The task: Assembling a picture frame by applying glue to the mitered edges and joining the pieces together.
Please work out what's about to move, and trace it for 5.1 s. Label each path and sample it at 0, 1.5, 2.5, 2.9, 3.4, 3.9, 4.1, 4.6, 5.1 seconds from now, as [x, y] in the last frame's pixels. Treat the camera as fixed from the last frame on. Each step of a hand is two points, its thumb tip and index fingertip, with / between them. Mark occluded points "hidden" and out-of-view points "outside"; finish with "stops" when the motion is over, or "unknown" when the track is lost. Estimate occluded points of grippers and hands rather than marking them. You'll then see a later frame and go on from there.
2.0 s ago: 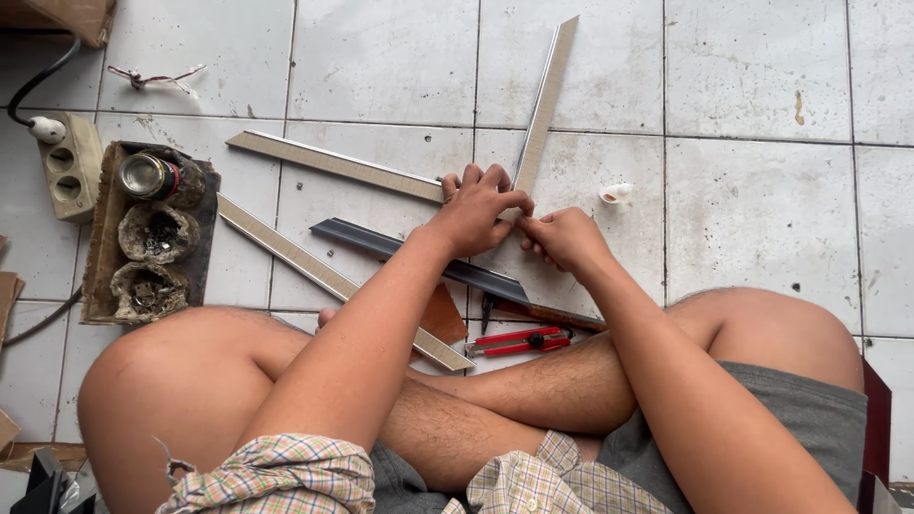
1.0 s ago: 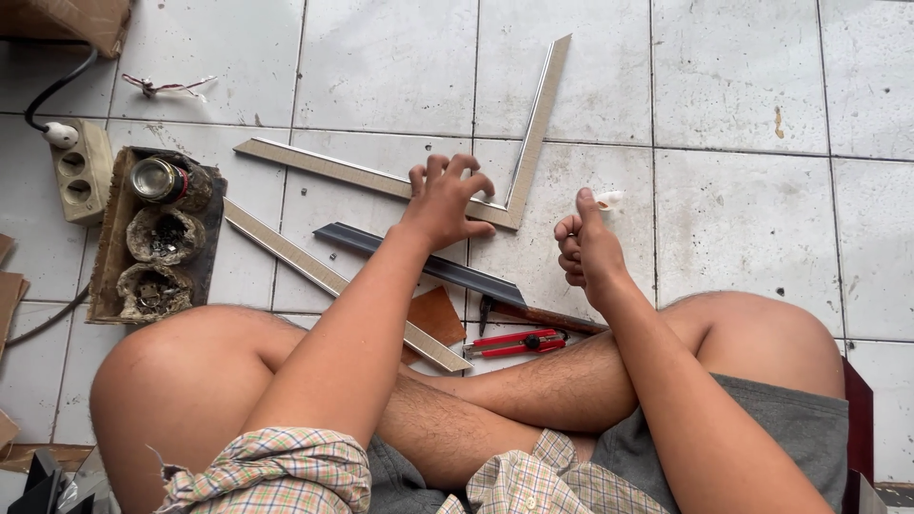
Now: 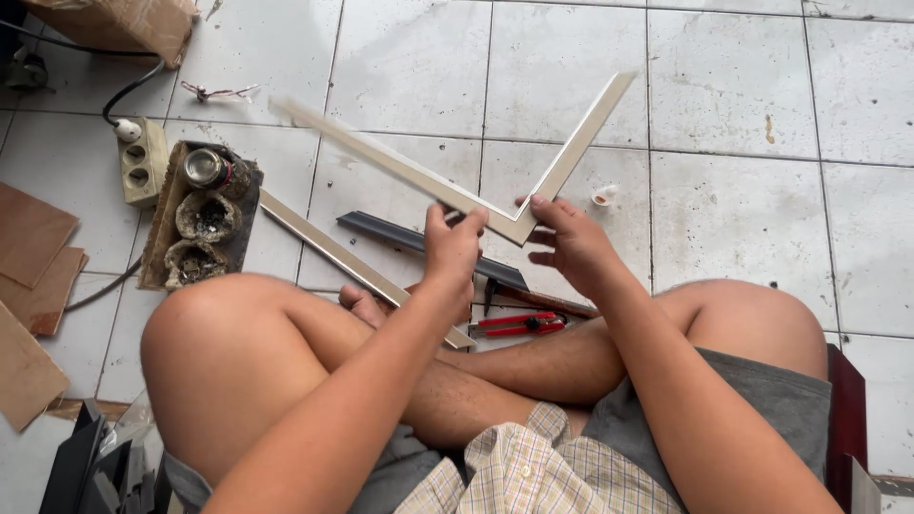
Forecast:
L-shaped joined frame half: [454, 198] [491, 184] [491, 175] [504, 179] [510, 181] [510, 181] [510, 180] [510, 180] [502, 175]
small white glue bottle: [604, 196] [604, 196] [568, 248] [556, 262] [556, 260] [558, 261] [558, 260] [556, 258] [574, 242]
left hand: [481, 214]/[461, 209] [526, 261]/[529, 207] [506, 254]/[515, 220] [503, 254]/[519, 226] [501, 253]/[522, 229] [504, 252]/[523, 229] [503, 253]/[524, 229] [503, 251]/[524, 228] [503, 253]/[520, 222]
right hand: [531, 201]/[520, 206] [536, 268]/[533, 231] [561, 257]/[557, 250] [548, 273]/[543, 259] [542, 270]/[542, 260] [541, 269]/[542, 262] [542, 270]/[545, 266] [541, 268]/[544, 273] [559, 249]/[558, 240]

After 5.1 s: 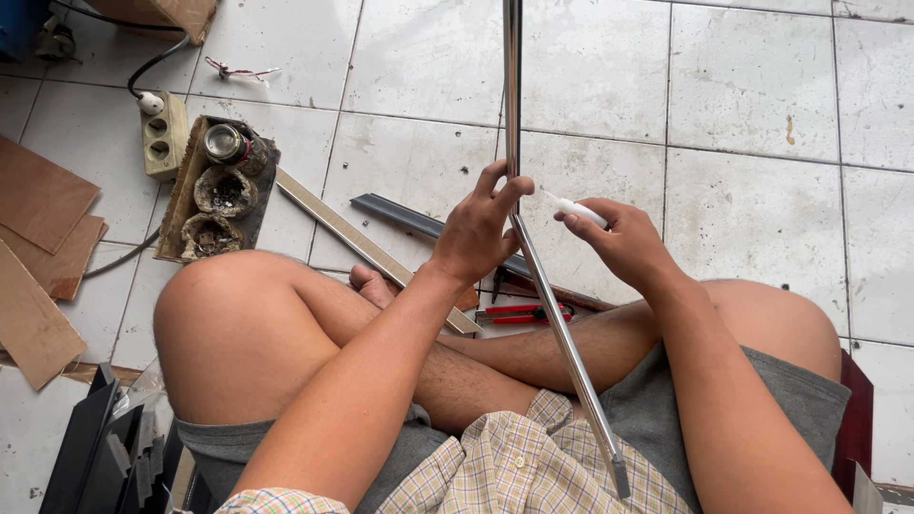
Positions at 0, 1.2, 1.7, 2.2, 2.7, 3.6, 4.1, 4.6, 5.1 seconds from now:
L-shaped joined frame half: [513, 146] [462, 151] [462, 152] [460, 153] [458, 152] [459, 152] [465, 151] [466, 149] [438, 151]
small white glue bottle: [581, 213] [586, 219] [585, 219] [588, 217] [589, 216] [612, 214] stops
left hand: [511, 224]/[528, 191] [527, 224]/[515, 192] [525, 226]/[514, 191] [522, 226]/[513, 191] [526, 224]/[512, 191] [541, 222]/[503, 186] [542, 220]/[513, 187] [535, 211]/[513, 186] [524, 213]/[484, 185]
right hand: [566, 217]/[566, 212] [567, 222]/[565, 229] [567, 222]/[567, 237] [569, 221]/[570, 236] [569, 220]/[570, 234] [620, 226]/[614, 199] [554, 175]/[570, 179] [539, 183]/[556, 179] [547, 211]/[536, 212]

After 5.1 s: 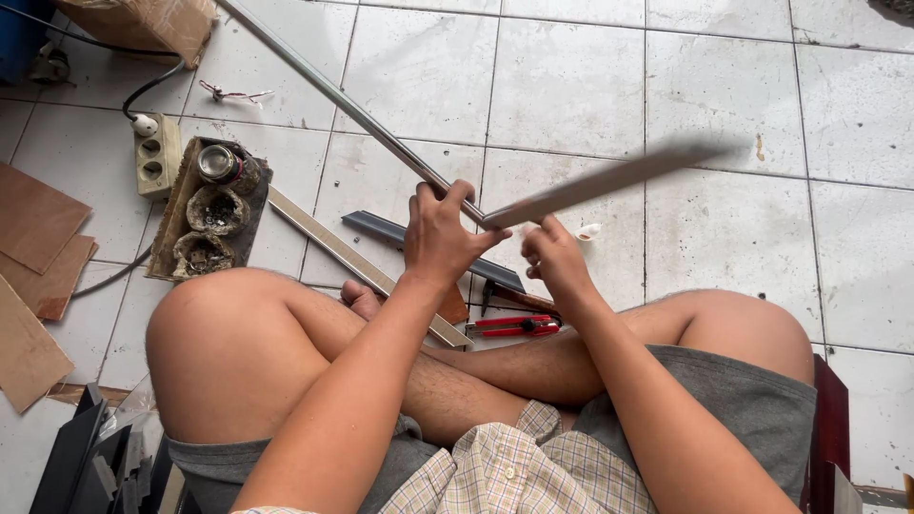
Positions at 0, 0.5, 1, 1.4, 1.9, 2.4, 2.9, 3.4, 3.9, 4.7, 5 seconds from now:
L-shaped joined frame half: [426, 171] [469, 183] [453, 190] [472, 192] [478, 168] stops
long beige frame strip: [367, 271] [367, 271] [367, 271] [367, 271] [367, 271] [365, 274] [377, 263] [464, 224] [408, 186] [407, 171] [407, 171]
short frame strip with dark gray back: [431, 251] [431, 251] [431, 251] [431, 251] [431, 251] [485, 213] [512, 183] [703, 125] [605, 126] [501, 196] [534, 70]
left hand: [508, 230]/[470, 203] [492, 197]/[456, 197] [485, 208]/[487, 218] [479, 205]/[475, 216] [427, 193]/[448, 214] [443, 307]/[443, 299] [458, 288]/[466, 279] [431, 240]/[421, 228] [435, 199]/[421, 182] [454, 195]/[468, 165] [541, 147]/[509, 156]
right hand: [530, 229]/[521, 230] [553, 194]/[530, 199] [497, 240]/[500, 254] [523, 216]/[507, 232] [462, 293]/[456, 256] [510, 256]/[523, 241] [501, 259]/[522, 262] [579, 201]/[608, 200] [572, 202]/[574, 203] [547, 229]/[534, 216] [542, 209]/[527, 207]

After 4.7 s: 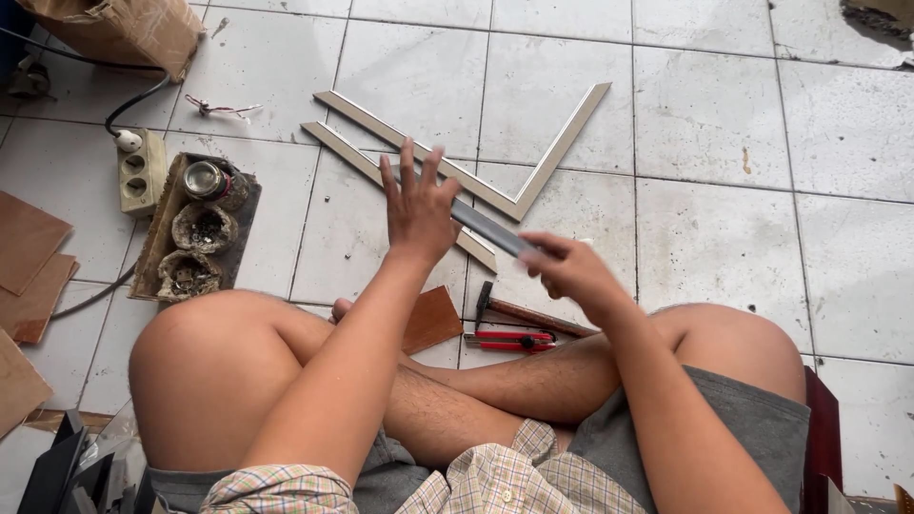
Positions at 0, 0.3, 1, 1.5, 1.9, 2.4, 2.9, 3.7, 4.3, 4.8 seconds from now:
L-shaped joined frame half: [468, 181] [468, 181] [418, 156] [403, 157] stops
long beige frame strip: [398, 194] [398, 194] [398, 194] [398, 194] [398, 194] [378, 205] [376, 206] [375, 208] [370, 206] [368, 209]
short frame strip with dark gray back: [488, 230] [523, 104] [555, 155] [548, 198] [491, 190] [522, 167] stops
left hand: [441, 210]/[454, 181] [530, 169]/[497, 172] [469, 204]/[463, 175] [449, 196]/[467, 183] [418, 185]/[426, 148] [492, 261]/[483, 240] [496, 256]/[484, 240] [493, 255]/[487, 238] [491, 260]/[495, 231] [488, 261]/[503, 236]
right hand: [536, 251]/[523, 234] [531, 231]/[516, 225] [539, 225]/[539, 220] [556, 207]/[502, 215] [520, 220]/[509, 234] [509, 234]/[523, 233] [511, 229]/[513, 257] [508, 235]/[509, 261] [504, 237]/[507, 262] [505, 245]/[505, 266]

